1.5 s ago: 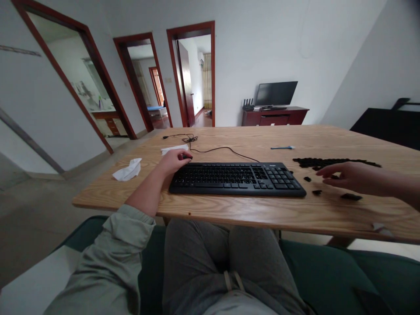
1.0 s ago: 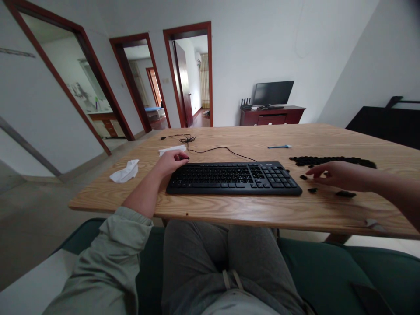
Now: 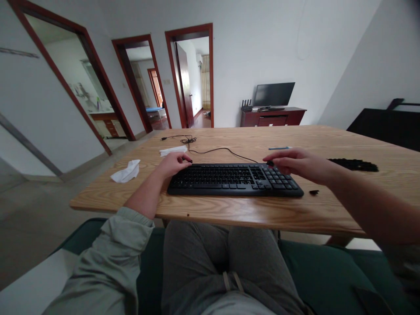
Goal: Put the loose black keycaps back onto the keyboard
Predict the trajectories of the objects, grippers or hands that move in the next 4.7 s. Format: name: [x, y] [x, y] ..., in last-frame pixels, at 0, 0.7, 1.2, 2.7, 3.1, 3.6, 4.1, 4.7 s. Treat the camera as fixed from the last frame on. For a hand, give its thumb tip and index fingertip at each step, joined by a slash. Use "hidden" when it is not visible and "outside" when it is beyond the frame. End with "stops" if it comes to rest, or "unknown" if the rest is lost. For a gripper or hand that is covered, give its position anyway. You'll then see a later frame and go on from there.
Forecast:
small black keycap: [270, 163] [216, 163] [200, 166] stops
left hand: [191, 164]/[190, 162] [196, 168]/[198, 167] [195, 168]/[199, 168] [189, 162]/[191, 161] [188, 162]/[191, 161] [191, 165]/[193, 164] [192, 168]/[196, 167] [192, 167]/[196, 167]
right hand: [271, 162]/[263, 162] [216, 163]/[210, 161] [202, 165]/[200, 166] [202, 167]/[197, 166] [202, 167]/[199, 167] [203, 170]/[198, 169] [204, 169]/[198, 168] [205, 167]/[198, 165]

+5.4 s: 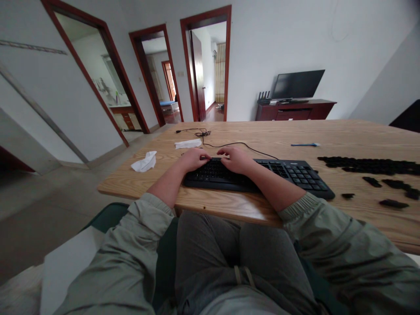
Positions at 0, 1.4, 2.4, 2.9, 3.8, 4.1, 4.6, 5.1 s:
left hand: [208, 161]/[211, 160] [202, 158]/[209, 161] [197, 151]/[201, 152] stops
right hand: [223, 159]/[217, 155] outside/[418, 187] [396, 175]/[387, 176] [377, 178]/[384, 184] [359, 173]/[367, 180] [364, 176]/[360, 177] [360, 174]/[352, 175] [363, 176]/[359, 178]

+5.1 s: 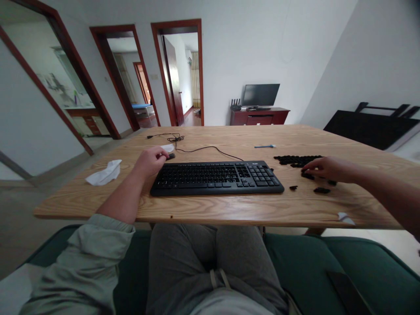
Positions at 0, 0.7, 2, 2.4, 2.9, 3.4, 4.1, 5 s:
left hand: [164, 157]/[168, 159] [213, 160]/[220, 153] [170, 165]/[169, 165] [174, 166]/[173, 167] [171, 167]/[174, 167] stops

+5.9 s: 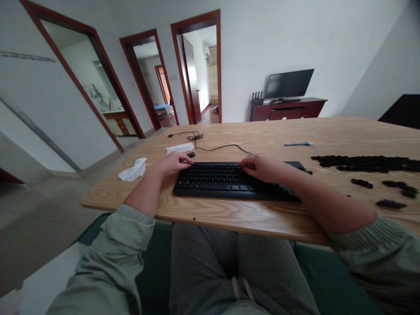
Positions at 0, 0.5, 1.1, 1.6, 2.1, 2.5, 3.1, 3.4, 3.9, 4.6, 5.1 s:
wide black keycap: [243, 165] [244, 165] [249, 166] [249, 166] [250, 166] [250, 170] [250, 163] [236, 165] [228, 166] [237, 168] [239, 171]
left hand: [191, 166]/[193, 165] [187, 168]/[194, 167] [189, 170]/[195, 166] [191, 166]/[194, 166] [190, 170]/[196, 169] [182, 166]/[191, 159] [184, 163]/[193, 158] [222, 167]/[223, 161] [232, 171]/[237, 164] [197, 167]/[197, 166] [194, 167]/[198, 167]
right hand: [246, 169]/[238, 168] [247, 169]/[239, 168] [247, 171]/[240, 169] [247, 171]/[240, 169] [247, 171]/[240, 170] [247, 173]/[240, 169] [246, 167]/[241, 166] [234, 169]/[233, 167] [236, 169]/[233, 171] [238, 174]/[230, 169] [238, 177]/[232, 174]

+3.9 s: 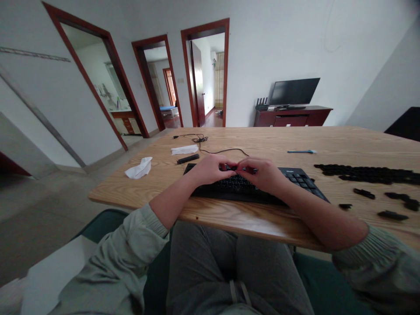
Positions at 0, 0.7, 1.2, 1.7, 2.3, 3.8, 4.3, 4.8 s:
wide black keycap: [232, 168] [241, 171] [242, 174] [242, 175] [242, 177] hidden hidden hidden
long black keycap: [392, 215] [392, 215] [392, 215] [392, 215] [392, 215] [392, 215] [392, 215] [333, 215]
left hand: [236, 174]/[240, 167] [201, 168]/[201, 167] [199, 168]/[202, 168] [198, 167]/[201, 168] [199, 169]/[200, 169] [195, 168]/[202, 168] [191, 168]/[200, 166] [194, 179]/[202, 177]
right hand: [240, 171]/[237, 173] [242, 177]/[234, 172] [242, 179]/[235, 176] [241, 180]/[235, 177] [241, 180]/[235, 179] [261, 188]/[253, 186] [405, 217]/[396, 210] unknown

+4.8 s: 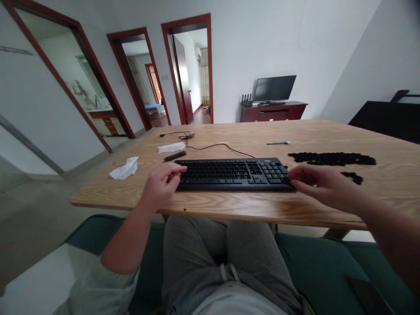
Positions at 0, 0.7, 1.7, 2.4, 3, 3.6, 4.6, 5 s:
long black keycap: [296, 194] [224, 202] [176, 185] [170, 178] [171, 175] [197, 168] [239, 162] [240, 165]
left hand: [180, 174]/[188, 172] [221, 209]/[224, 202] [188, 186]/[187, 180] [173, 178]/[175, 178] [171, 177]/[176, 176] [198, 169]/[203, 167] [239, 165]/[242, 165] [240, 168]/[244, 169]

